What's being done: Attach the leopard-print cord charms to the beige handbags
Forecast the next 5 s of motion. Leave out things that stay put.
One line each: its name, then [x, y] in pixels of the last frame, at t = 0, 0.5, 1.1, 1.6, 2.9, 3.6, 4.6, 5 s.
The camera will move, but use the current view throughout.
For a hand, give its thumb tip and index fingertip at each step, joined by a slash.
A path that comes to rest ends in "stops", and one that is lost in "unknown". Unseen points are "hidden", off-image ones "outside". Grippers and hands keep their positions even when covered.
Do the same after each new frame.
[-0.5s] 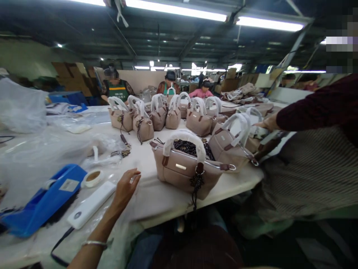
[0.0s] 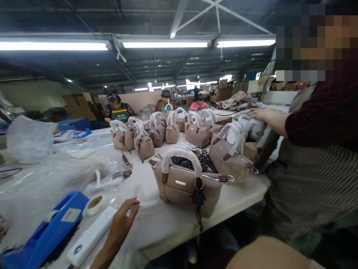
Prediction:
strip of white wrapping: [145, 204] [147, 205] [154, 240] [155, 219] [152, 199] [149, 204] hidden hidden
left hand: [139, 206]/[138, 205] [136, 210]/[136, 209] [149, 244]/[148, 229] [150, 211]/[149, 217] [145, 193]/[145, 199] [147, 193]/[146, 197] [172, 220]/[175, 221] [174, 225]/[173, 232]

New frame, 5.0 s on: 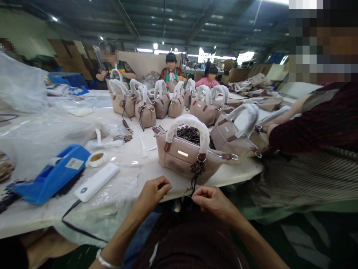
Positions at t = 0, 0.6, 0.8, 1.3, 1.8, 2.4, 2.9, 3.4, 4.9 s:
left hand: [171, 186]/[170, 191] [179, 190]/[177, 196] [190, 191]/[188, 194] [199, 166]/[195, 161] [202, 171]/[199, 167] [200, 171]/[199, 168] [196, 169]/[200, 167] [194, 168]/[202, 167] [199, 168]/[198, 167]
right hand: [193, 199]/[194, 202] [223, 199]/[230, 209] [228, 187]/[229, 197] [218, 176]/[217, 176] [209, 170]/[207, 175] [206, 168]/[205, 173] [207, 168]/[205, 173] [207, 169]/[205, 173] [206, 169]/[203, 171]

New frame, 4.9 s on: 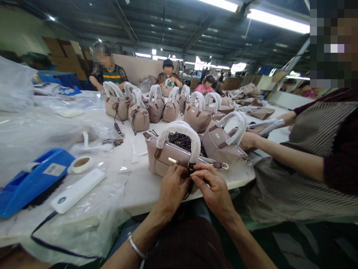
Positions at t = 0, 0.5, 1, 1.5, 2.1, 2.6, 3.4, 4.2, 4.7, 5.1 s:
left hand: [189, 176]/[188, 175] [186, 174]/[187, 172] [185, 175]/[188, 175] [187, 172]/[187, 176] [185, 174]/[187, 178] [181, 166]/[182, 170] [182, 176]/[186, 178] [185, 174]/[188, 177] [189, 172]/[189, 167] [191, 171]/[185, 162]
right hand: [195, 177]/[192, 179] [194, 177]/[191, 178] [196, 175]/[192, 178] [193, 175]/[189, 178] [195, 175]/[189, 173] [194, 172]/[189, 170] [196, 169]/[193, 174] [195, 169]/[200, 178] [195, 168]/[201, 178] [194, 170]/[199, 174]

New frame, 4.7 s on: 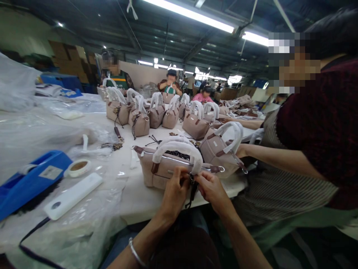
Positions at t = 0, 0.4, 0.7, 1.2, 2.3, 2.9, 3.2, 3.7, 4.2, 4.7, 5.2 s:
leopard-print cord charm: [192, 187] [190, 191] [189, 190] [190, 190] [191, 190] [195, 194] [192, 192] [182, 187] [186, 187] stops
left hand: [188, 178]/[188, 174] [190, 177]/[185, 169] [187, 177]/[184, 169] [188, 175]/[188, 181] [190, 179]/[194, 181] [197, 184]/[197, 187] [195, 186]/[198, 189] [186, 178]/[188, 182] [189, 177]/[188, 180] [190, 178]/[189, 181] [189, 179]/[188, 183]
right hand: [194, 175]/[199, 185] [194, 176]/[198, 181] [191, 176]/[188, 175] [194, 174]/[194, 174] [202, 170]/[202, 176] [204, 175]/[204, 181] [204, 175]/[204, 178] [212, 171]/[210, 170] [195, 181]/[196, 178] [191, 181]/[196, 182] [191, 181]/[194, 182]

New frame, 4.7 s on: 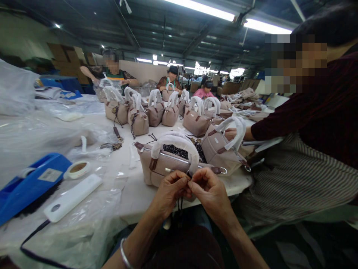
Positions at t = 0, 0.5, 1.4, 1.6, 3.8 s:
beige handbag with wrapped handles: [173, 169] [174, 168] [175, 170] [176, 170] [180, 118]
left hand: [188, 179]/[187, 182] [187, 179]/[187, 183] [191, 182]/[186, 186] [185, 180]/[184, 182] [150, 156]/[151, 156]
right hand: [190, 181]/[195, 182] [190, 181]/[194, 182] [191, 183]/[194, 182] [203, 177]/[209, 157] [173, 131]/[174, 128]

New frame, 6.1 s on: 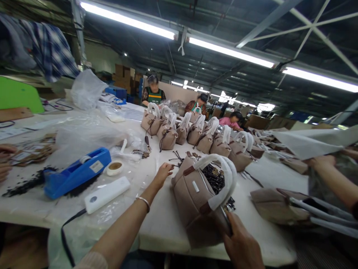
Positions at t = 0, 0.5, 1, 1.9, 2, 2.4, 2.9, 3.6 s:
beige handbag with wrapped handles: [200, 205] [197, 201] [198, 195] stops
leopard-print cord charm: [171, 170] [189, 129] [249, 243] outside outside outside [202, 258] [202, 251]
left hand: [173, 164]/[172, 167] [187, 121]/[189, 124] outside [230, 267]/outside [228, 261]/outside [215, 246]/[219, 266] [204, 235]/[203, 243] [202, 232]/[200, 234]
right hand: [222, 223]/[222, 215] [221, 220]/[222, 206] [237, 206]/[214, 202] [253, 233]/[240, 231] [249, 241]/[237, 237] [228, 257]/[216, 253] [220, 243]/[218, 250] [215, 239]/[213, 247]

